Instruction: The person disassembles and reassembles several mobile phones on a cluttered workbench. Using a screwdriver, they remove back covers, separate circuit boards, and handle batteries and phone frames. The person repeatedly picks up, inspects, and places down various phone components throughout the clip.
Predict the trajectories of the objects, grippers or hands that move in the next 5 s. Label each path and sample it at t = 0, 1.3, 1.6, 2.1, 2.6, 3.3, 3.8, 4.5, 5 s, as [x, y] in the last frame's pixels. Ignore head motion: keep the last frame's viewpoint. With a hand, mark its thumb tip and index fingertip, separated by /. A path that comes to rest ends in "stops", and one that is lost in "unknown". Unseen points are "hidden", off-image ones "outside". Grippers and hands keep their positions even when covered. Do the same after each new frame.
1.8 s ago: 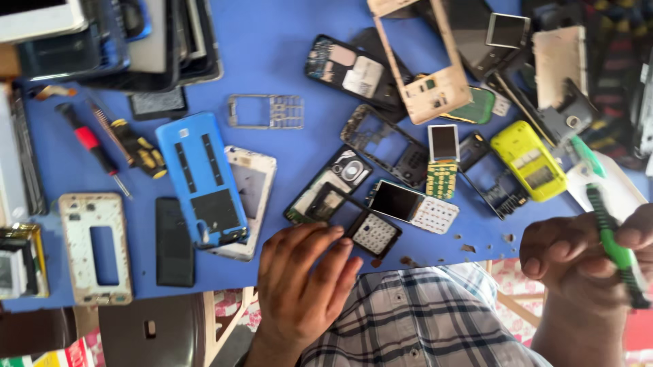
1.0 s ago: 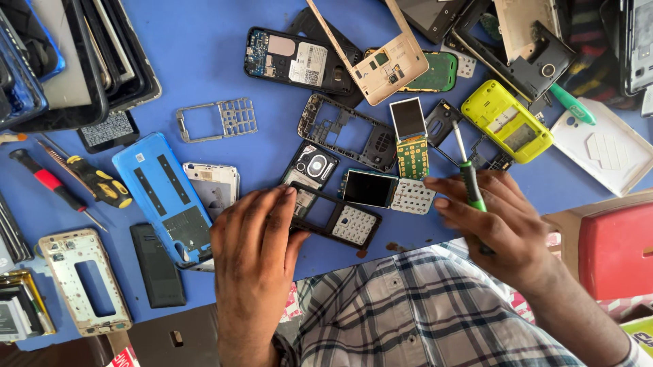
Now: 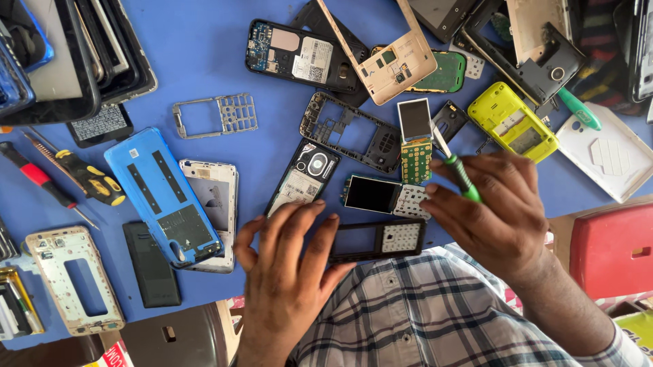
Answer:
green-handled screwdriver: [461, 175] [474, 97] [518, 105] [469, 215] [447, 224] [430, 199] [468, 184] [459, 186] [464, 227]
black phone front housing with keypad: [375, 241] [367, 228] [370, 229] [375, 240] [375, 240] [378, 238] [384, 236] [382, 231] [373, 235]
green circuit board with small screen: [415, 141] [423, 133] [457, 143] [423, 213] [403, 216] [401, 210] [425, 217] [413, 218] [397, 263]
black phone body with exposed speaker: [302, 181] [302, 181] [302, 181] [302, 181] [294, 184] [295, 185] [295, 189] [296, 185] [275, 202]
left hand: [351, 270]/[330, 221] [353, 257]/[324, 215] [354, 255]/[325, 214] [357, 265]/[334, 214] [357, 262]/[336, 221] [360, 260]/[335, 222] [362, 258]/[341, 215] [362, 258]/[343, 228] [402, 302]/[388, 261]
right hand: [416, 202]/[430, 185] [429, 149]/[452, 137] [459, 164]/[493, 154] [439, 220]/[448, 225] [421, 239]/[424, 230] [419, 237]/[420, 215] [448, 247]/[466, 227] [434, 248]/[458, 233] [442, 293]/[443, 264]

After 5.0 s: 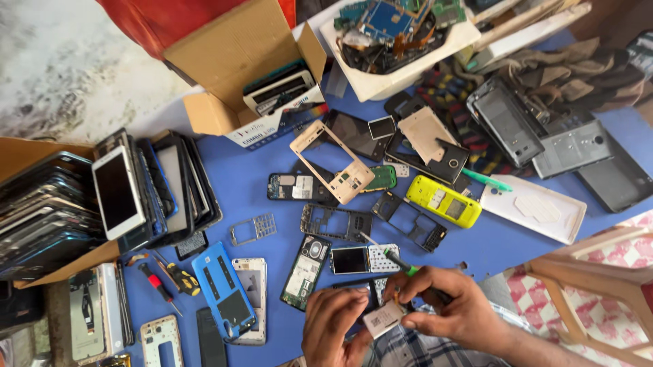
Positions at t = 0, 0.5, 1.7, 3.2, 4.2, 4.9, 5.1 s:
green-handled screwdriver: [412, 272] [386, 280] [469, 223] hidden hidden [495, 238] hidden
green circuit board with small screen: [388, 317] [379, 314] [438, 238] [468, 203] [464, 209] [465, 218] [473, 216]
bright blue phone back cover: [225, 291] [225, 291] [225, 291] [235, 275] [262, 280] [247, 276] [254, 273]
white smartphone chassis: [250, 299] [250, 299] [250, 299] [266, 273] [268, 334] [259, 333] [255, 328]
dark grey phone frame with speaker grille: [336, 223] [336, 223] [330, 228] [307, 218] stops
left hand: [376, 330]/[361, 300] [373, 318]/[363, 307] [355, 267]/[332, 242] [256, 300]/[235, 293] [278, 321]/[221, 311] [273, 306]/[229, 303] [238, 330]/[210, 331]
right hand: [408, 324]/[407, 303] [393, 331]/[389, 311] [446, 240]/[455, 238] [482, 224]/[470, 226] [475, 227]/[467, 223] [471, 232]/[478, 221] [485, 229]/[475, 227]

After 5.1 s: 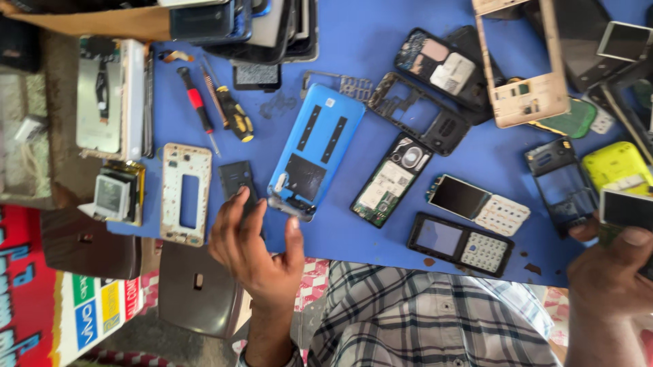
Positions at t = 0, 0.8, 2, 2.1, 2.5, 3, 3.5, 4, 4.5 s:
green circuit board with small screen: [626, 213] hidden [610, 217] [606, 217] [610, 213] [611, 207] [618, 210] [613, 209] [606, 212]
black phone back cover: [240, 194] [278, 200] stops
black phone body with exposed speaker: [392, 179] [392, 179] [427, 170] [422, 174] [422, 179] stops
left hand: [294, 214]/[261, 200] [335, 227]/[317, 213] [467, 209]/[436, 173] [461, 206]/[430, 170] [463, 220]/[431, 172] [455, 218]/[437, 182] [455, 215]/[440, 191] [449, 213]/[436, 202] [454, 215]/[442, 205]
right hand: [635, 236]/[612, 224] [601, 215]/[593, 209] [627, 229]/[642, 230] [623, 228]/[640, 229] [626, 226]/[644, 223] [620, 222]/[642, 220] [628, 222]/outside [628, 221]/[648, 215] [627, 225]/[641, 223]

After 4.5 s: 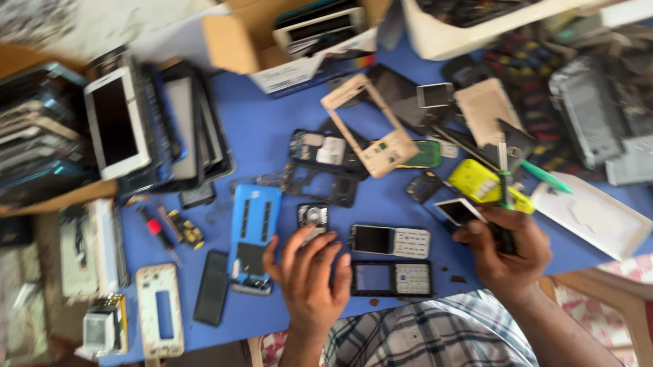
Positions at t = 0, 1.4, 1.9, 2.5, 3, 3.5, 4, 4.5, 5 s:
green-handled screwdriver: [505, 194] hidden hidden hidden hidden hidden [511, 189] [520, 178] [539, 187]
black phone front housing with keypad: [391, 278] [391, 278] [391, 278] [391, 278] [391, 278] [400, 264] [331, 261] [357, 285] [403, 269]
green circuit board with small screen: [461, 214] hidden hidden [489, 176] [491, 181] [510, 166] [473, 197] [477, 202] [492, 208]
left hand: [344, 252]/[337, 248] [391, 220]/[392, 209] [370, 240]/[353, 238] [411, 296]/[370, 236] [403, 289]/[375, 248] [404, 289]/[375, 247] [332, 286]/[294, 239] [336, 293]/[323, 246] [407, 303]/[376, 261]
right hand: [477, 219]/[485, 215] [310, 267]/[315, 258] [386, 201]/[391, 195] [485, 172]/[489, 170] [501, 196]/[502, 193] [522, 174]/[512, 162] [486, 213]/[507, 199] [489, 210]/[506, 203] [507, 221]/[527, 209]

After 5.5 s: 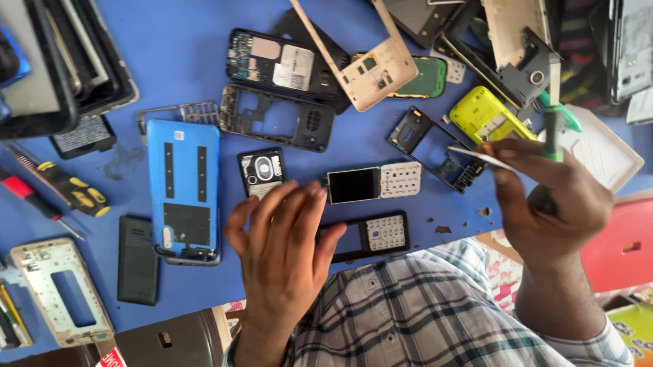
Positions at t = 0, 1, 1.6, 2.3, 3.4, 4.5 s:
green-handled screwdriver: [553, 133] [439, 215] [410, 230] [393, 228] [404, 227] [576, 220]
green circuit board with small screen: [488, 158] [456, 153] stops
blue circuit board with screen and white keypad: [373, 182] [388, 248] [372, 240] [358, 231] [366, 231] [492, 199]
left hand: [344, 227]/[316, 193] [362, 257]/[356, 262] [345, 262]/[318, 232] [350, 253]/[326, 218] [352, 255]/[331, 223] [396, 246]/[372, 215]
right hand: [498, 162]/[517, 162] [407, 286]/[416, 231] [390, 252]/[396, 235] [383, 247]/[384, 233] [399, 248]/[393, 231] [509, 225]/[539, 223]

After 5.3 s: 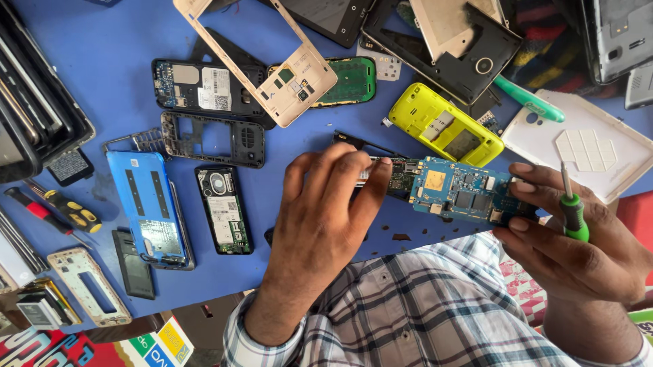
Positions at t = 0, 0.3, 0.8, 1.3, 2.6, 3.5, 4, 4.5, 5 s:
green-handled screwdriver: [572, 212] [580, 211] [548, 213] [483, 220] [523, 170] [491, 186] [474, 189] [467, 185] [455, 191]
green circuit board with small screen: [388, 176] [391, 176] [268, 218] [241, 234] stops
blue circuit board with screen and white keypad: [469, 192] [476, 191] [448, 192] [399, 201] [437, 203] [398, 241] [393, 249] [395, 255] [388, 252]
black hollow phone mid-frame: [367, 148] [367, 148] [367, 148] [367, 148] [366, 181] [384, 225] [400, 220] [401, 222] [395, 221]
left hand: [374, 189]/[381, 165] [370, 200]/[381, 166] [269, 244]/[253, 211] [281, 261]/[255, 246] [335, 213]/[308, 160] [351, 282]/[330, 235] [356, 299]/[332, 257] [362, 310]/[339, 260] [365, 299]/[349, 258]
right hand: [490, 221]/[526, 221] [492, 219]/[530, 222] [465, 224]/[502, 224] [416, 237]/[443, 232] [485, 207]/[502, 209] [459, 220]/[469, 224] [448, 216]/[456, 221] [450, 212]/[453, 222] [429, 219]/[431, 222]

